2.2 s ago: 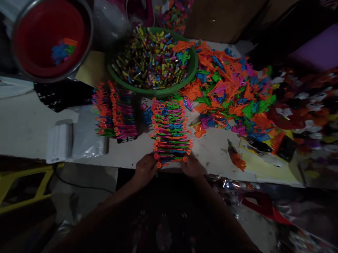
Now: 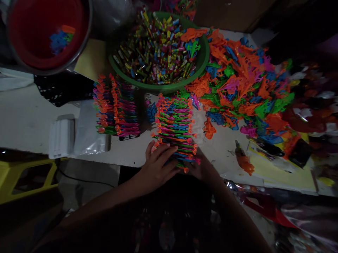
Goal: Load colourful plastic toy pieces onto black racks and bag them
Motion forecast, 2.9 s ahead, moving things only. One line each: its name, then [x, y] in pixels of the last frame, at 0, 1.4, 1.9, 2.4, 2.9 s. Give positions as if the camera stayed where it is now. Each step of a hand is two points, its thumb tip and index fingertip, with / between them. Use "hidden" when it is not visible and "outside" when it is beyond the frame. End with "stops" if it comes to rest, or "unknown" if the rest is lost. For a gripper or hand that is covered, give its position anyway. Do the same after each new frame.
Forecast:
black rack loaded with colourful toy pieces: [176, 132] [175, 131] [174, 127] [174, 127] [175, 125]
pink and blue plastic toy pieces: [186, 160] [175, 158] hidden hidden hidden
left hand: [178, 171]/[179, 161] [156, 159]/[157, 158] [161, 158]/[159, 153] [164, 155]/[161, 154] [165, 152]/[163, 149]

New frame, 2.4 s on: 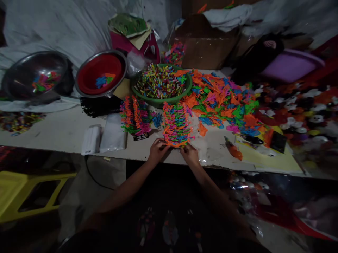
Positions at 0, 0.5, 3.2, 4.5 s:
left hand: [169, 145]/[167, 145] [170, 146]/[168, 145] [166, 135]/[168, 129] [163, 127]/[163, 127]
right hand: [181, 147]/[181, 148] [182, 146]/[182, 145] [188, 130]/[186, 130] [192, 128]/[189, 126]

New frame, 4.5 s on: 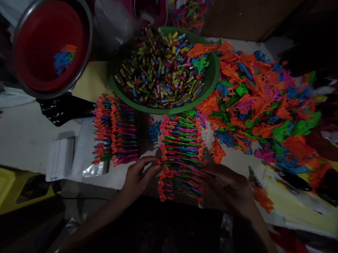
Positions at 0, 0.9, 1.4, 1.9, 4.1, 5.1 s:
black rack loaded with colourful toy pieces: [182, 159] [182, 159] [181, 165] hidden [174, 220] [174, 220]
left hand: [157, 165]/[158, 161] [155, 166]/[169, 164] [149, 168]/[158, 152] unknown
right hand: [205, 177]/[201, 172] [195, 162]/[191, 159] [201, 171]/[197, 161] [221, 198]/[216, 188] [164, 234]/[161, 220] unknown

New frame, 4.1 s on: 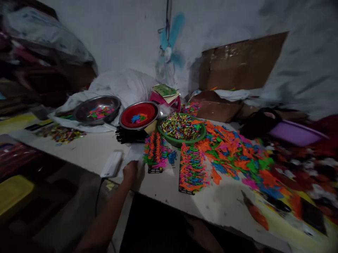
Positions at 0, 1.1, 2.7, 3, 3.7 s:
clear plastic bag: hidden [201, 173] [235, 205] [247, 201] [232, 207]
left hand: [136, 164]/[137, 164] [193, 183]/[191, 183] [222, 219]/[227, 212] [217, 211]/[214, 212] [230, 213]/[219, 214]
right hand: [185, 228]/[181, 218] [241, 179]/[215, 172] unknown

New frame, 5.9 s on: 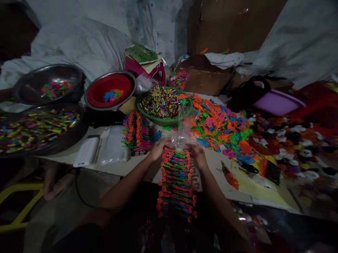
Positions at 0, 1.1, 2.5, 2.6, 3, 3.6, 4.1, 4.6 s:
black rack loaded with colourful toy pieces: [177, 183] [177, 184] [178, 190] [177, 184] stops
clear plastic bag: [184, 134] [186, 131] [186, 139] [183, 136] [186, 136] [187, 137] [188, 137] [190, 139]
left hand: [167, 139]/[171, 140] [165, 156]/[165, 155] [163, 169]/[164, 169] [164, 167]/[166, 165] [167, 157]/[170, 157] [169, 157]/[170, 156] [168, 153]/[169, 156] [161, 169]/[160, 172]

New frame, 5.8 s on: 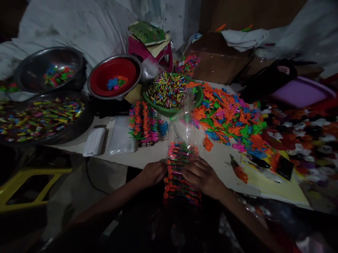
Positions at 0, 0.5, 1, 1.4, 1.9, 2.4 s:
left hand: [164, 172]/[167, 171] [164, 163]/[164, 164] [163, 175]/[163, 177] [178, 150]/[173, 144] [176, 148]/[178, 143] [170, 150]/[171, 145]
right hand: [187, 175]/[181, 174] [200, 164]/[197, 158] [204, 180]/[199, 179] [200, 157]/[201, 158] [198, 157]/[201, 159] [207, 162]/[207, 161]

